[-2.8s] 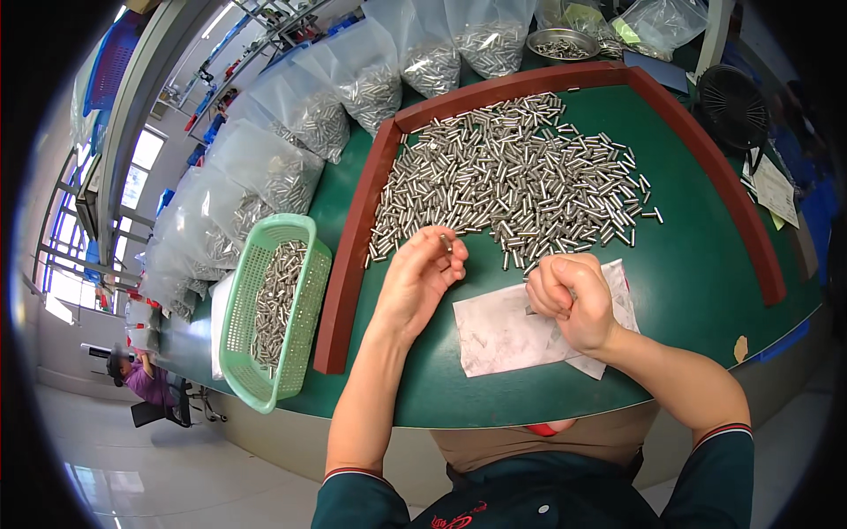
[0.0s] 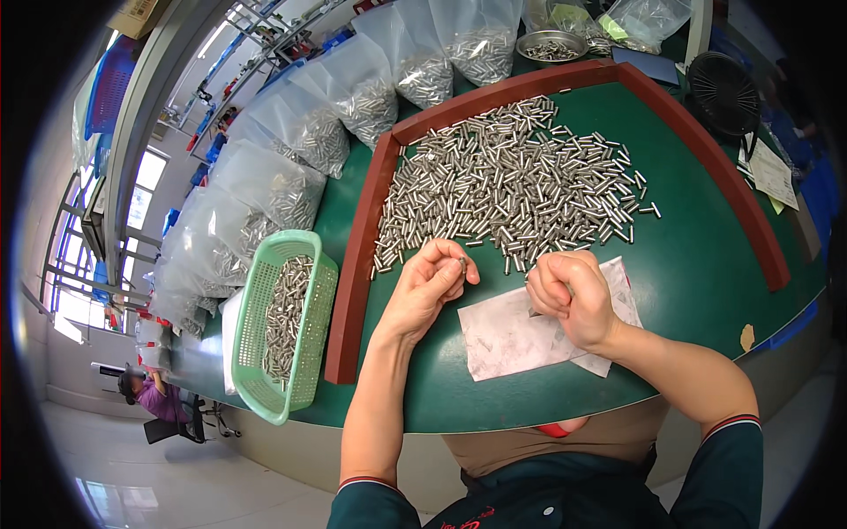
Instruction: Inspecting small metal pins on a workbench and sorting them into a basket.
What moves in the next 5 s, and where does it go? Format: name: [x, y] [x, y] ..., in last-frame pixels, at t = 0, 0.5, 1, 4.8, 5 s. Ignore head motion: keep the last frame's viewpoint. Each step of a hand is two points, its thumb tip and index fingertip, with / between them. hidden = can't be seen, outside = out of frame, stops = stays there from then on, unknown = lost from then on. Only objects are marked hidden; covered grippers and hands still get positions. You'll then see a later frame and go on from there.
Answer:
small metal pin: hidden hidden hidden [464, 260] [513, 307]
left hand: [455, 259]/[461, 258] [448, 253]/[463, 260] [469, 252]/[462, 246] [456, 257]/[466, 258] [502, 298]/[496, 301]

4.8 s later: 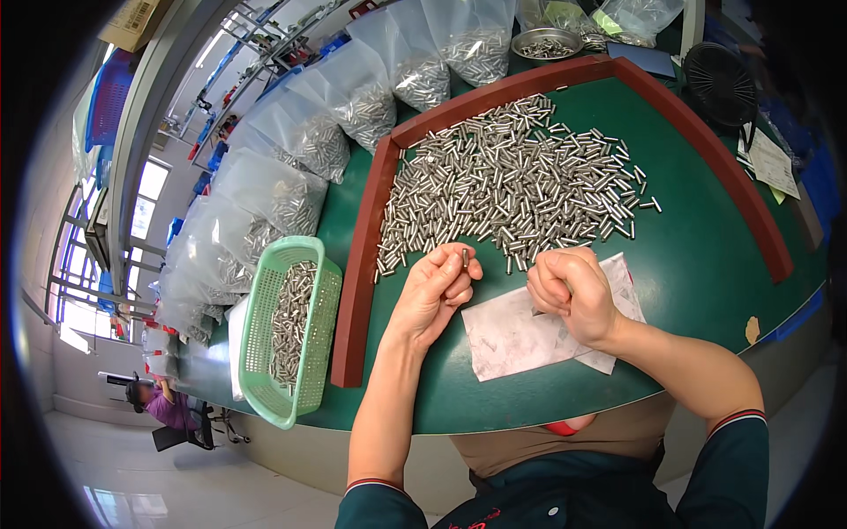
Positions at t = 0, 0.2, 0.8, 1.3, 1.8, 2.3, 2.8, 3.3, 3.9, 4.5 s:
small metal pin: [466, 259] [516, 304] [522, 322] [523, 323] [520, 325] [520, 315] hidden hidden hidden hidden
left hand: [458, 256]/[467, 257] [504, 295]/[499, 298] [513, 327]/[504, 325] [512, 328]/[503, 326] [515, 328]/[504, 328] [510, 316]/[501, 318] [289, 258]/[307, 261] [402, 383]/[384, 373] [395, 379]/[383, 364] [398, 374]/[384, 360]

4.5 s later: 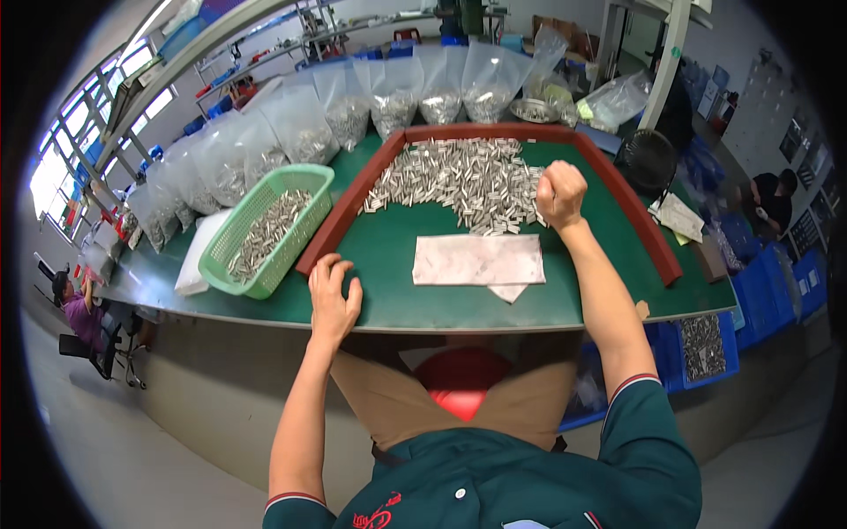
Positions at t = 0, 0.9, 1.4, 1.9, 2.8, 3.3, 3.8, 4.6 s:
small metal pin: hidden hidden hidden hidden [438, 216] [449, 231] [458, 248] [468, 258]
left hand: [352, 282]/[346, 266] [495, 217]/[498, 199] [465, 205]/[467, 187] [415, 215]/[412, 211] [432, 218]/[434, 217] [442, 232]/[448, 228] [455, 251]/[456, 246] [457, 262]/[458, 255]
right hand: [540, 178]/[548, 184] [560, 171]/[566, 181] [555, 177]/[560, 187] [491, 211]/[503, 240] [495, 214]/[507, 242] [490, 217]/[501, 245] [505, 200]/[511, 234] [503, 205]/[507, 235]

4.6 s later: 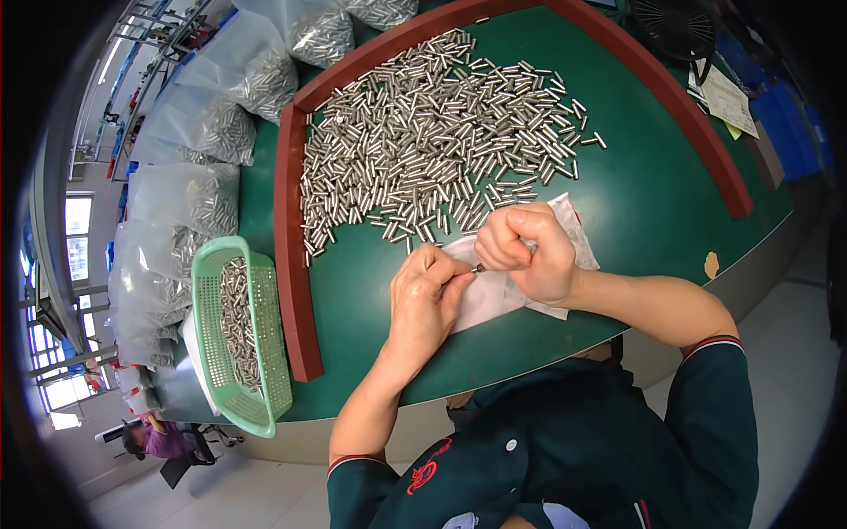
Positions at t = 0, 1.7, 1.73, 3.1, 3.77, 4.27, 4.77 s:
small metal pin: hidden hidden hidden hidden [407, 239] [428, 253] [423, 250]
left hand: [463, 281]/[460, 274] [416, 250]/[432, 243] [416, 250]/[434, 242] [436, 255]/[445, 249] [404, 251]/[389, 257] [417, 257]/[422, 248] [415, 250]/[431, 247]
right hand: [506, 214]/[527, 257] [495, 233]/[523, 267] [495, 232]/[523, 266] unknown

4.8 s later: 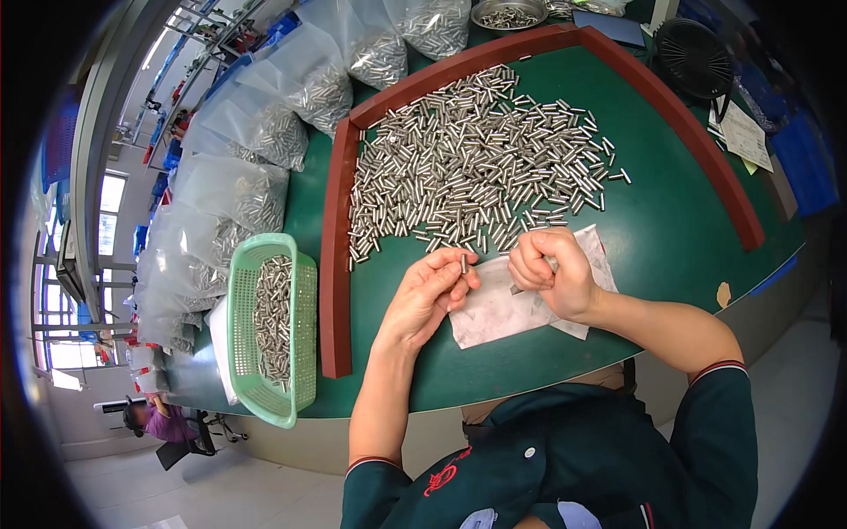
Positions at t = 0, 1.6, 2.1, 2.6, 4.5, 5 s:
left hand: [456, 264]/[470, 263] [449, 261]/[458, 258] [394, 237]/[410, 256] [439, 252]/[429, 248] [382, 242]/[400, 258] [427, 247]/[428, 246]

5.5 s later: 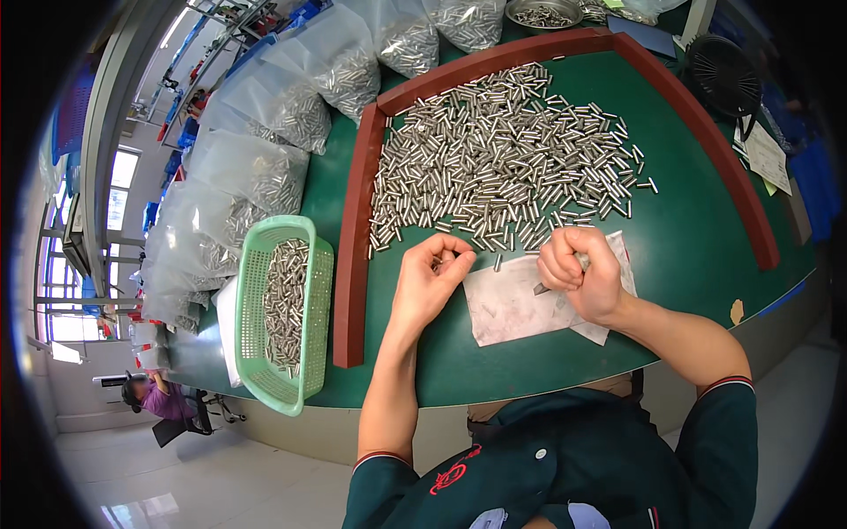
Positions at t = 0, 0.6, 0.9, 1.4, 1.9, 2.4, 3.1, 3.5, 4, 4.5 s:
small metal pin: hidden [477, 256] [473, 250] [469, 250] [514, 292] [518, 292] [518, 292] [519, 293] [520, 292] hidden
left hand: [468, 256]/[466, 255] [469, 256]/[473, 253] [462, 248]/[469, 247] [459, 245]/[474, 249] [513, 301]/[500, 291] [511, 303]/[496, 300] [511, 302]/[497, 300] [512, 303]/[499, 301] [516, 297]/[500, 295] [408, 225]/[424, 239]

